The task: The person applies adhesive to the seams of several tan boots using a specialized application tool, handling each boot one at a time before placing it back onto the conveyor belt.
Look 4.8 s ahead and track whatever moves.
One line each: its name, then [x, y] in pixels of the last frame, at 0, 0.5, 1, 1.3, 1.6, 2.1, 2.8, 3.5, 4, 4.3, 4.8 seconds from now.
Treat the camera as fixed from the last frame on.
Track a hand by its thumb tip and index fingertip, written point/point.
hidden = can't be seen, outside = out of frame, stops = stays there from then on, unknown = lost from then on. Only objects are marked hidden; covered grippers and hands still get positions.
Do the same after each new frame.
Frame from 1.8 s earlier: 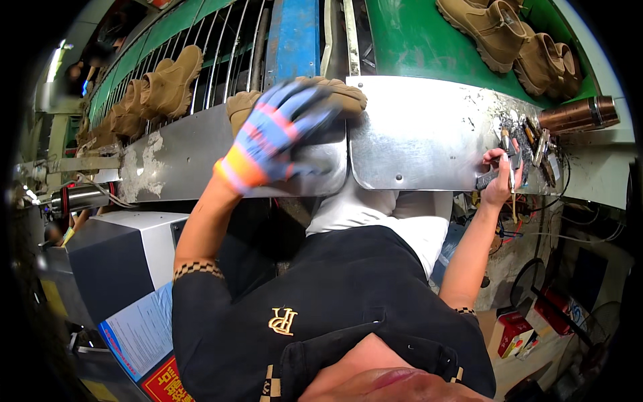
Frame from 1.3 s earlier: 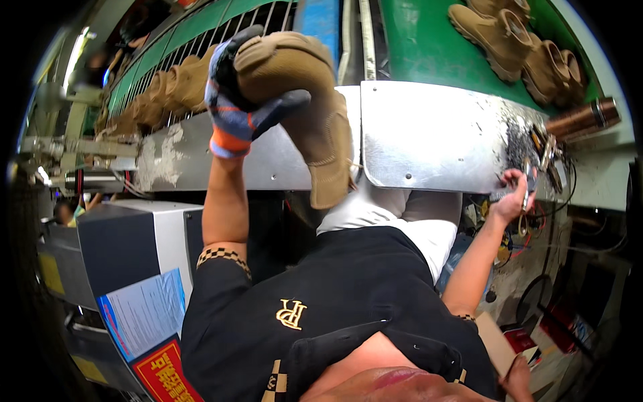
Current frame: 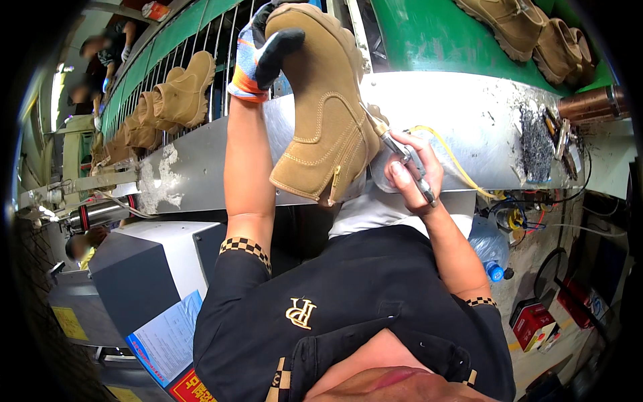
tan suede boot: [321, 106] [321, 117] [296, 117] [289, 135] [305, 137] [322, 133] [332, 133] [332, 136] [357, 141] [432, 43] outside
metal adhesive gun with yellow hose: [405, 158] [411, 169] [396, 161] [375, 153] [374, 162] [397, 182] [447, 196] [453, 171] [526, 157] [524, 158] [524, 163]
left hand: [303, 32]/outside [251, 37]/[275, 25] [218, 103]/[241, 97] [237, 166]/[253, 160] [274, 185]/[300, 189] [317, 179]/[351, 196] [377, 162]/[417, 185] [429, 159]/[438, 158] [286, 154]/[287, 139] [357, 26]/[361, 8] outside
right hand: [394, 166]/[393, 134] [402, 176]/[398, 148] [383, 159]/[380, 136] [363, 152]/[363, 129] [362, 161]/[359, 138] [385, 187]/[380, 164] [433, 201]/[428, 187] [441, 177]/[441, 151] [527, 153]/[528, 133] [521, 155]/[524, 135] [521, 160]/[526, 143]

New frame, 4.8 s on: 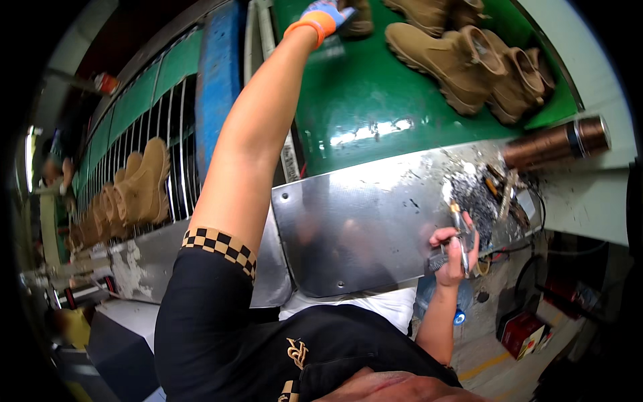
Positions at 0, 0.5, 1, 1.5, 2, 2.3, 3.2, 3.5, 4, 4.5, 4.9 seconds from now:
tan suede boot: [355, 18] [369, 11] stops
tan suede boot: [145, 186] [151, 182] [231, 248] [217, 294] [236, 312] [242, 292] [241, 243] [238, 237] [226, 230] [240, 248] [248, 251]
metal adhesive gun with yellow hose: [460, 239] [469, 231] [466, 230] [467, 246] [389, 305] [307, 295] [326, 271] [329, 274] [308, 263] [304, 269] [318, 276]
left hand: [353, 10]/outside [139, 163]/[125, 170] [241, 287]/[233, 273] [263, 261]/[241, 238] [226, 282]/[187, 225] [236, 263]/[205, 201] [171, 170]/[189, 139] [155, 185]/[179, 162] [171, 247]/[189, 232] [226, 297]/[254, 291] [259, 291]/[298, 297]
right hand: [455, 240]/[464, 214] [464, 230]/[474, 206] [460, 230]/[471, 205] [462, 245]/[472, 221] [377, 312]/[379, 277] [295, 302]/[276, 263] [319, 278]/[314, 250] [318, 280]/[313, 253] [296, 266]/[290, 244] [290, 271]/[288, 248] [305, 279]/[296, 260]

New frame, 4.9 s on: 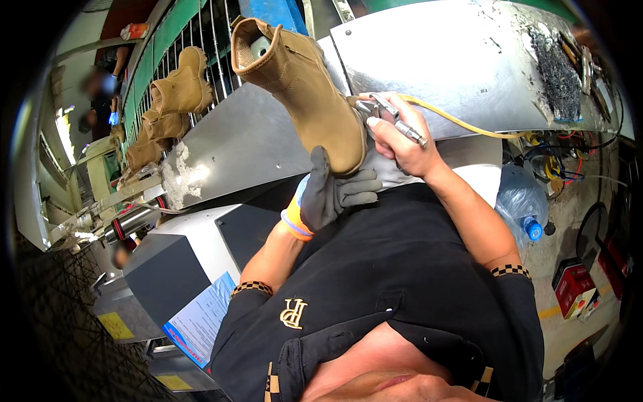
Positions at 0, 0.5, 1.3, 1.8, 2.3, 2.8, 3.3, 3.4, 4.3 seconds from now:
tan suede boot: [301, 95] [305, 96] [316, 105] [304, 102] [321, 114] hidden hidden hidden hidden
tan suede boot: [182, 85] [182, 85] [182, 85] [182, 85] [182, 85] [182, 85] [182, 85] [199, 74] [259, 111]
metal adhesive gun with yellow hose: [391, 119] [444, 147] [445, 153] [523, 135] [551, 98] [554, 98] [561, 102] [562, 99] [553, 90]
left hand: [317, 144]/[367, 158] [341, 135]/[400, 151] [393, 94]/[442, 116] [279, 205]/[292, 141] [252, 115]/[257, 106] unknown
right hand: [375, 121]/[362, 102] [428, 154]/[415, 137] [434, 156]/[438, 120] [517, 139]/[515, 105] [549, 95]/[552, 72] [549, 93]/[555, 71] [557, 99]/[565, 79] [556, 96]/[565, 77] [548, 90]/[553, 66]

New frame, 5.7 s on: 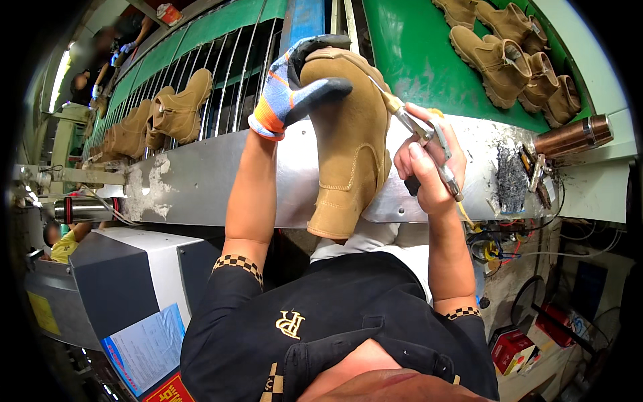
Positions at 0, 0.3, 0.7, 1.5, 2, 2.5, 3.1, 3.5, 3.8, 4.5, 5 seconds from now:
tan suede boot: [349, 141] [345, 138] [335, 144] [288, 148] [302, 167] [324, 159] [330, 160] [324, 184] [323, 185] [341, 196] [486, 68]
metal adhesive gun with yellow hose: [424, 139] [410, 177] [397, 199] [373, 190] [369, 193] [390, 214] [426, 240] [435, 233] [414, 239] [502, 193] [505, 196]
left hand: [342, 87]/[340, 42] [325, 71]/[326, 40] [289, 63]/[303, 47] [224, 165]/[237, 159] [270, 212]/[290, 219] [322, 205]/[351, 225] [354, 204]/[385, 229] [393, 184]/[432, 220] [394, 187]/[418, 205] [281, 182]/[293, 163] [476, 43]/[472, 38]
right hand: [413, 145]/[408, 106] [401, 183]/[398, 159] [389, 205]/[389, 177] [366, 190]/[365, 168] [360, 194]/[360, 171] [380, 220]/[374, 200] [414, 245]/[405, 228] [423, 232]/[425, 211] [406, 241]/[416, 213] [504, 189]/[508, 171] [504, 191]/[510, 176]

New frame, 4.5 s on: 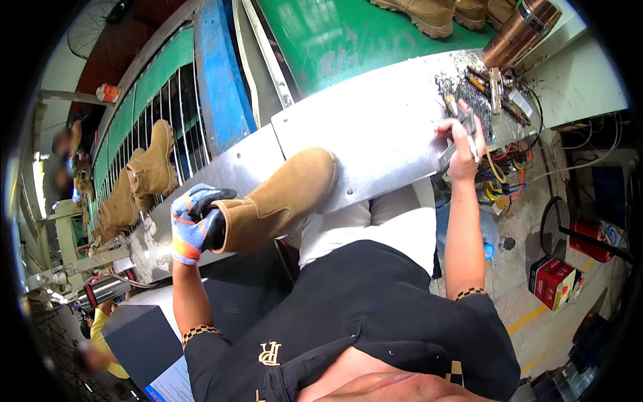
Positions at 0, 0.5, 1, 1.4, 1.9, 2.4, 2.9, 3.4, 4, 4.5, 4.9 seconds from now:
tan suede boot: [273, 204] [385, 7] stops
tan suede boot: [153, 164] [153, 164] [153, 164] [156, 145] [220, 183] [190, 214] [232, 177] [219, 187] [238, 172] [252, 171] [259, 172]
metal adhesive gun with yellow hose: [461, 129] [466, 130] [479, 141] [479, 139] [471, 132] [471, 129] [475, 173] [341, 149] [309, 130] [350, 182] [356, 194]
left hand: [221, 212]/[225, 192] outside [158, 130]/[134, 136] [167, 163]/[157, 166] [259, 212]/[239, 168] [231, 180]/[175, 143] [218, 133]/[184, 106] [235, 159]/[185, 104] [221, 133]/[194, 88] [212, 123]/[196, 83] [197, 130]/[193, 99]
right hand: [459, 123]/[459, 103] [462, 126]/[465, 106] [472, 127]/[474, 105] [471, 123]/[475, 104] [464, 124]/[469, 103] [463, 125]/[467, 103] [467, 161]/[469, 140] [335, 166]/[321, 112] [297, 143]/[286, 107] [343, 191]/[333, 165] [350, 201]/[340, 174]

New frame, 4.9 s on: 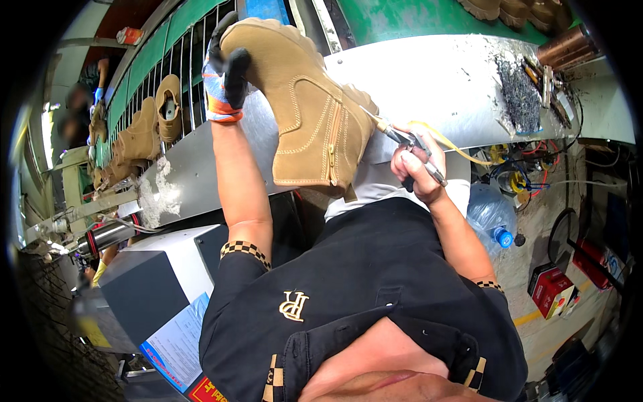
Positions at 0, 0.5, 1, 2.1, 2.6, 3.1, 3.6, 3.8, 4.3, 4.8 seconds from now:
tan suede boot: [306, 109] [288, 117] [279, 137] [317, 116] [322, 112] [323, 125] [328, 114] [322, 121] outside outside
metal adhesive gun with yellow hose: [410, 149] [396, 148] [368, 152] [409, 162] [451, 165] [437, 158] [477, 105] [475, 91] [483, 92] [483, 92]
left hand: [241, 54]/[239, 26] [213, 101]/[227, 89] [230, 175]/[242, 167] [331, 168]/[365, 185] [377, 140]/[422, 165] [396, 107]/[433, 131] [263, 187]/[270, 134] [257, 142]/[255, 114] outside [274, 22]/[263, 15]
right hand: [405, 154]/[394, 126] [387, 149]/[380, 127] [361, 152]/[358, 122] [397, 168]/[390, 143] [437, 173]/[429, 158] [426, 163]/[433, 134] [477, 117]/[476, 83] [484, 107]/[481, 67] [581, 250]/[554, 136] [533, 250]/[554, 186]

